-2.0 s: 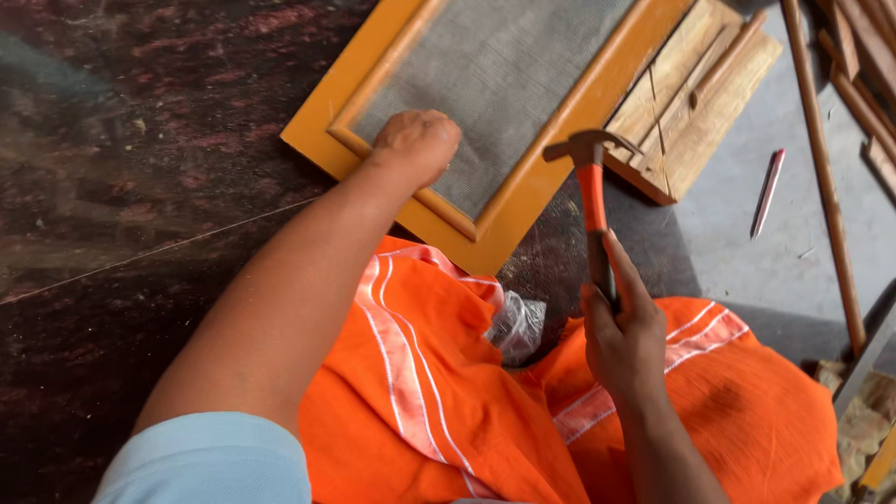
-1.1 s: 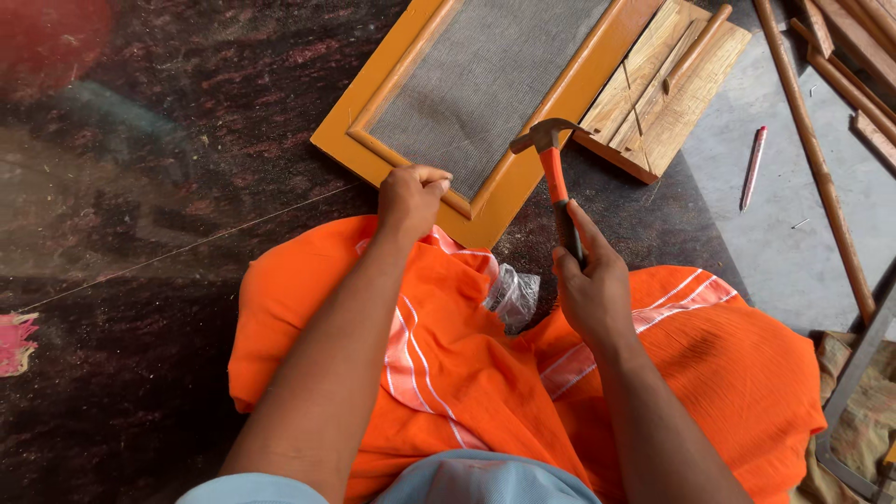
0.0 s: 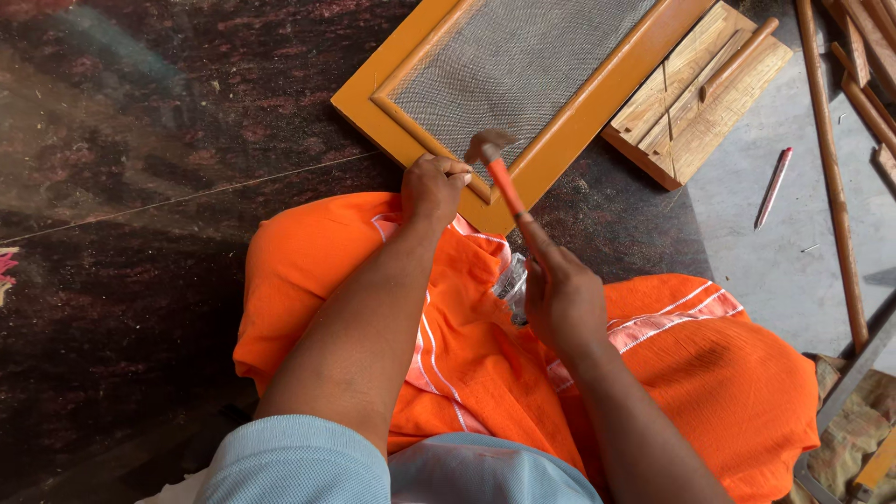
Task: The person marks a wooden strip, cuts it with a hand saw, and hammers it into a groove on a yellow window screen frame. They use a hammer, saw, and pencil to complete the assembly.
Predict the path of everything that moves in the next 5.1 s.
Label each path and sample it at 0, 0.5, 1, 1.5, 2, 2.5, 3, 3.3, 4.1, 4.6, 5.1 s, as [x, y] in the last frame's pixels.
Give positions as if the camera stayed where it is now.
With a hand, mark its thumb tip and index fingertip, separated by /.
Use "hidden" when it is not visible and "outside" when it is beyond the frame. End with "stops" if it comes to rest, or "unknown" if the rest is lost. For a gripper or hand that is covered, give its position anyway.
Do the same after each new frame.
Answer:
claw hammer with orange and grey handle: [512, 200] [505, 208] [525, 199] [532, 235] [512, 244] [529, 227] [528, 221] [528, 223] [508, 246] [511, 239] [539, 202]
left hand: [468, 174]/[464, 169] [466, 175]/[463, 169] [466, 182]/[461, 167] [464, 166]/[474, 122] [467, 170]/[466, 141] [470, 171]/[451, 140] [479, 174]/[450, 148] stops
right hand: [532, 260]/[528, 209] [523, 266]/[517, 216] [540, 265]/[545, 219] [567, 272]/[570, 239] [560, 270]/[547, 236] [570, 246]/[563, 213] [566, 250]/[556, 221] [568, 252]/[556, 223] [553, 265]/[538, 235] [558, 258]/[545, 227] [564, 235]/[562, 219]

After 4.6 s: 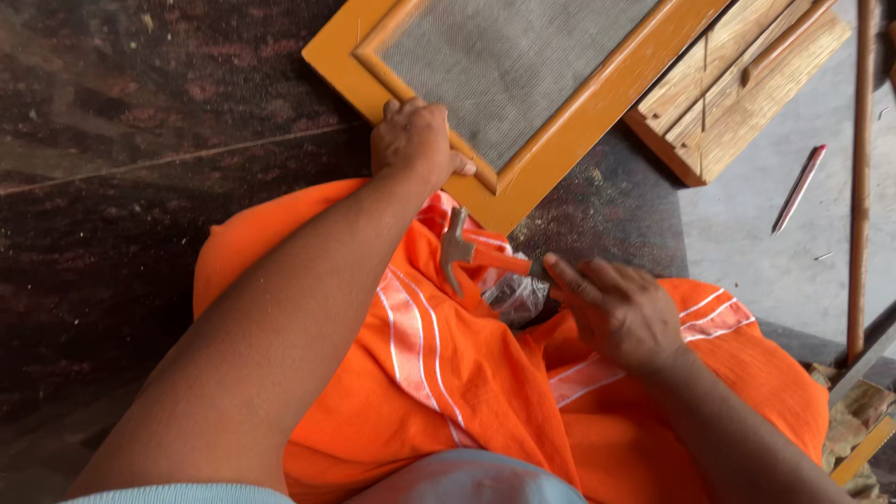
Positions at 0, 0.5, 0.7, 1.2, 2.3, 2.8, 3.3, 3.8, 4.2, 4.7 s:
claw hammer with orange and grey handle: [507, 263] [546, 220] [549, 209] [548, 189] [520, 206] [519, 195] [552, 185] [655, 203] [772, 266] [777, 283]
left hand: [471, 170]/[438, 132] [468, 169]/[436, 133] [469, 173]/[439, 132] [483, 183]/[433, 126] [485, 185]/[435, 126] [487, 183]/[438, 123] [488, 180]/[441, 121] [487, 184]/[439, 121] [488, 191]/[447, 128] [492, 191]/[454, 127]
right hand: [561, 293]/[550, 256] [572, 268]/[570, 244] [567, 271]/[570, 240] [557, 265]/[572, 208] [549, 262]/[548, 209] [547, 265]/[542, 208] [544, 265]/[548, 214] [630, 278]/[658, 233] [714, 293]/[759, 280] [702, 292]/[774, 272]

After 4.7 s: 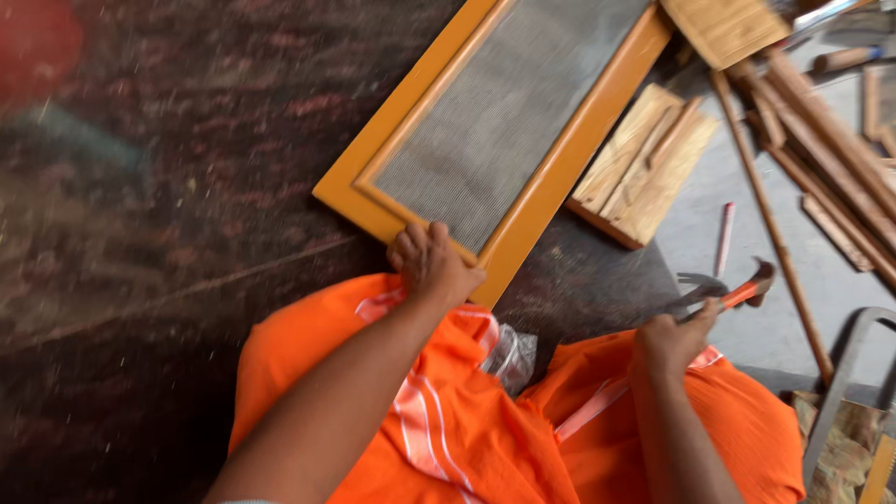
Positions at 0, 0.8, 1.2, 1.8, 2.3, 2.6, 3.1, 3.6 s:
claw hammer with orange and grey handle: [731, 298] [738, 322] stops
yellow wooden window screen frame: [511, 109] [511, 109] [513, 120] [524, 107] [547, 98] [563, 87] [593, 83] [564, 159]
left hand: [481, 269]/[442, 228] [378, 159]/[379, 158] [364, 135]/[355, 131] [395, 159]/[353, 146] [401, 170]/[353, 156] [400, 162]/[358, 163] [385, 150]/[355, 169] [418, 238]/[416, 266]
right hand: [668, 317]/[716, 289] [638, 299]/[669, 286] [630, 286]/[646, 275] [616, 288]/[621, 281] [564, 305]/[574, 290] [531, 298]/[538, 291] [617, 272]/[584, 271] [672, 312]/[643, 358]

